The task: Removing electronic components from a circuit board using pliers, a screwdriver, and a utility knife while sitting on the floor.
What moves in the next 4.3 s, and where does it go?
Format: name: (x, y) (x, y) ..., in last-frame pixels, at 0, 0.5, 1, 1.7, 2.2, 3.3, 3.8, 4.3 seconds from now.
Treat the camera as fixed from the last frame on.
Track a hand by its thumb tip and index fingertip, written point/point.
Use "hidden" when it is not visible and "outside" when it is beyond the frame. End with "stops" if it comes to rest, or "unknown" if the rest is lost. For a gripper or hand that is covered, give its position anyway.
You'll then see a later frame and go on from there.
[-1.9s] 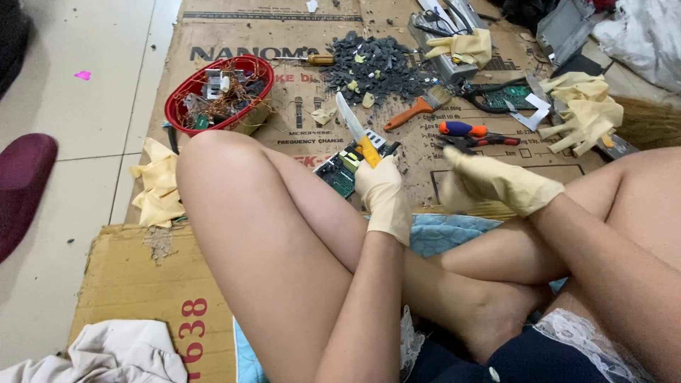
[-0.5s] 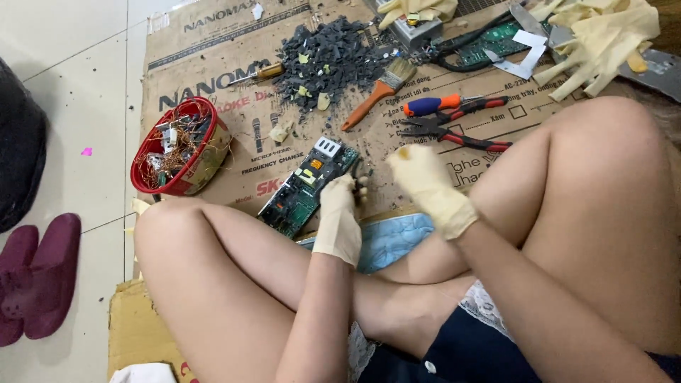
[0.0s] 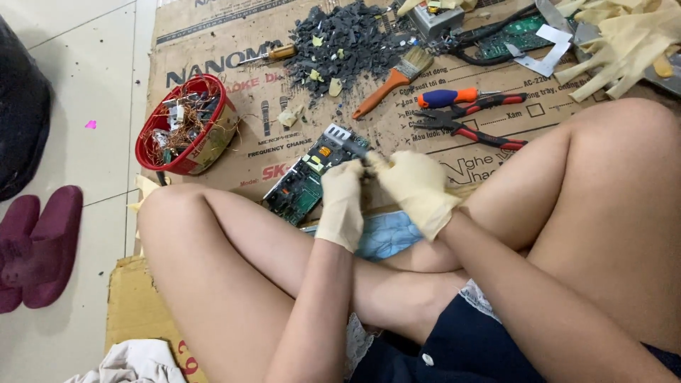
yellow-handled knife: (372, 160) (360, 163) (364, 162) (364, 174) (416, 128) (388, 156) (396, 157) (392, 163)
short black cable piece: (364, 173) (357, 174) (359, 171) (353, 180) (365, 187) (381, 155) (397, 163) (380, 157)
left hand: (364, 167)/(366, 162) (350, 159)/(352, 155) (355, 159)/(348, 146) (351, 170)/(339, 175) (360, 172)/(356, 172) (376, 155)/(376, 159) (395, 152)/(396, 162) (371, 144)/(383, 162)
right hand: (365, 151)/(390, 176) (364, 172)/(373, 173) (369, 171)/(377, 179) (373, 177)/(382, 191) (413, 136)/(419, 153) (392, 165)/(408, 178) (396, 164)/(415, 175) (394, 163)/(410, 191)

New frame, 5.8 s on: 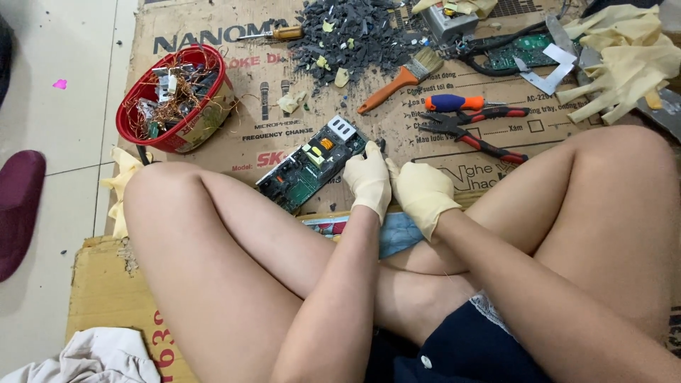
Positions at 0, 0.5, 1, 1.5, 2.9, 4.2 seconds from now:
yellow-handled knife: (388, 163) (391, 165) (388, 161) (400, 156) (390, 158) hidden
short black cable piece: (381, 147) (381, 150) (366, 166) (372, 147) (388, 144) hidden
left hand: (376, 143)/(375, 158) (374, 147)/(372, 163) (349, 163)/(356, 178) (353, 143)/(374, 158) (377, 140)/(379, 153) (386, 139)/(390, 155)
right hand: (394, 167)/(406, 186) (407, 178)/(409, 186) (383, 164)/(397, 178) (398, 156)/(419, 170) (392, 157)/(415, 183) (403, 177)/(413, 185)

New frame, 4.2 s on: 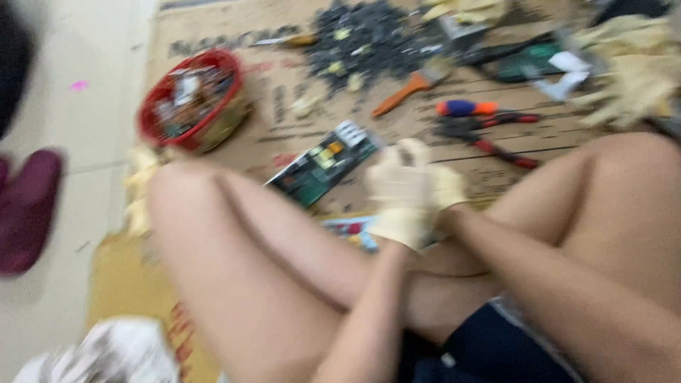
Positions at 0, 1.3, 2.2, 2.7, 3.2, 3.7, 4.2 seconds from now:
short black cable piece: hidden (412, 144) (395, 147) (427, 147) (431, 159) (430, 158) (431, 170)
left hand: (408, 141)/(410, 158) (399, 136)/(407, 147) (380, 139)/(397, 158) (423, 144)/(410, 149) (410, 138)/(422, 165) (407, 137)/(419, 166) (384, 142)/(413, 166)
right hand: (419, 181)/(428, 190) (430, 150)/(445, 173) (436, 145)/(447, 164) (425, 145)/(429, 153) (451, 158)/(457, 164) (469, 133)/(462, 137) (445, 157)/(442, 160)

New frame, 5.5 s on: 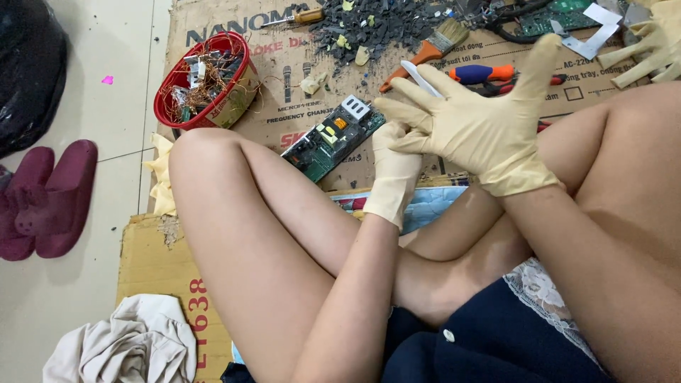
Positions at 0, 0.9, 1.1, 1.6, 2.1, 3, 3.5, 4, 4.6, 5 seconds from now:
yellow-handled knife: (428, 87) (428, 87) (428, 87) (428, 87) (428, 87) (428, 87) (428, 87) (440, 105) (473, 62) (449, 92)
green circuit board with white socket: (332, 138) (332, 138) (332, 138) (332, 138) (332, 138) (332, 138) (332, 138) (336, 131) (391, 115) (388, 110)
left hand: (421, 134)/(410, 130) (490, 150)/(493, 165) (495, 166)/(494, 179) (407, 58)/(415, 81) (340, 73)/(377, 69) (398, 76)/(394, 61) (303, 94)/(303, 98) (354, 155)/(325, 124) (379, 156)/(376, 89) (381, 149)/(371, 87)
right hand: (558, 57)/(413, 53) (507, 49)/(467, 50) (492, 53)/(460, 56) (457, 78)/(444, 82) (386, 144)/(385, 145) (371, 158)/(378, 164) (435, 131)/(441, 131) (445, 122)/(454, 117) (456, 77)/(450, 93) (450, 102)/(450, 102)

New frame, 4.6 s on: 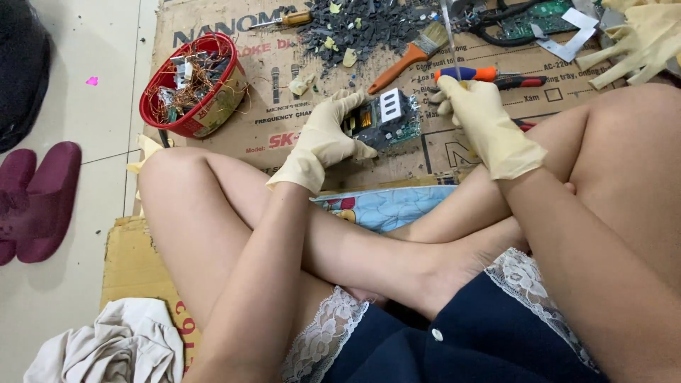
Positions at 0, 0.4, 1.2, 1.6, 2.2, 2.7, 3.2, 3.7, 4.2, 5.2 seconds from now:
yellow-handled knife: (455, 66) (435, 95) (432, 116) stops
green circuit board with white socket: (375, 119) (372, 113) (342, 119) (330, 127) (317, 128) (312, 132) (314, 117) (328, 112) (346, 123) (342, 120)
blue and orange screwdriver: (472, 74) (472, 74) (472, 74) (447, 85) (383, 65) (384, 102) (417, 148) (390, 159) (407, 139) (397, 150)
red and black pliers: (508, 96) (508, 96) (469, 103) (470, 96) stops
left hand: (368, 159)/(364, 93) (369, 153)/(359, 90) (367, 141)/(340, 114) (368, 165)/(345, 125) (365, 163)/(344, 139) (358, 166)/(356, 127) (361, 128)/(351, 114) (356, 167)/(342, 105) (379, 160)/(350, 126) (385, 160)/(359, 123)
right hand: (442, 80)/(437, 96) (438, 105)/(438, 105) (489, 121)/(508, 119) (449, 97)/(457, 79) (408, 71)/(417, 65) (418, 138)/(420, 131) (418, 161)/(435, 166) (388, 170)/(407, 189) (409, 148)/(419, 169) (400, 159)/(417, 176)

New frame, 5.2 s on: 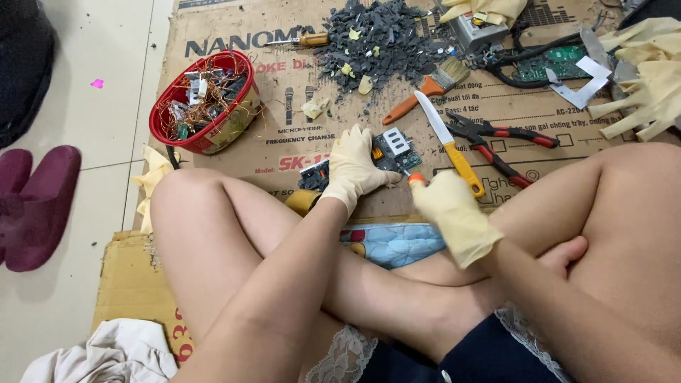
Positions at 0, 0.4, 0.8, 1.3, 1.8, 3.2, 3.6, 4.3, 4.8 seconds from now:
blue and orange screwdriver: (418, 182) (416, 187) (418, 187) (418, 184) (412, 177) (422, 181) (424, 170) (407, 173) (410, 176)
right hand: (413, 181)/(428, 198) (412, 190)/(424, 205) (413, 190)/(425, 205) (416, 173)/(412, 197) (410, 175)/(410, 195) (422, 164)/(419, 185) (421, 157)/(429, 174) (406, 168)/(408, 188) (401, 172)/(413, 191)

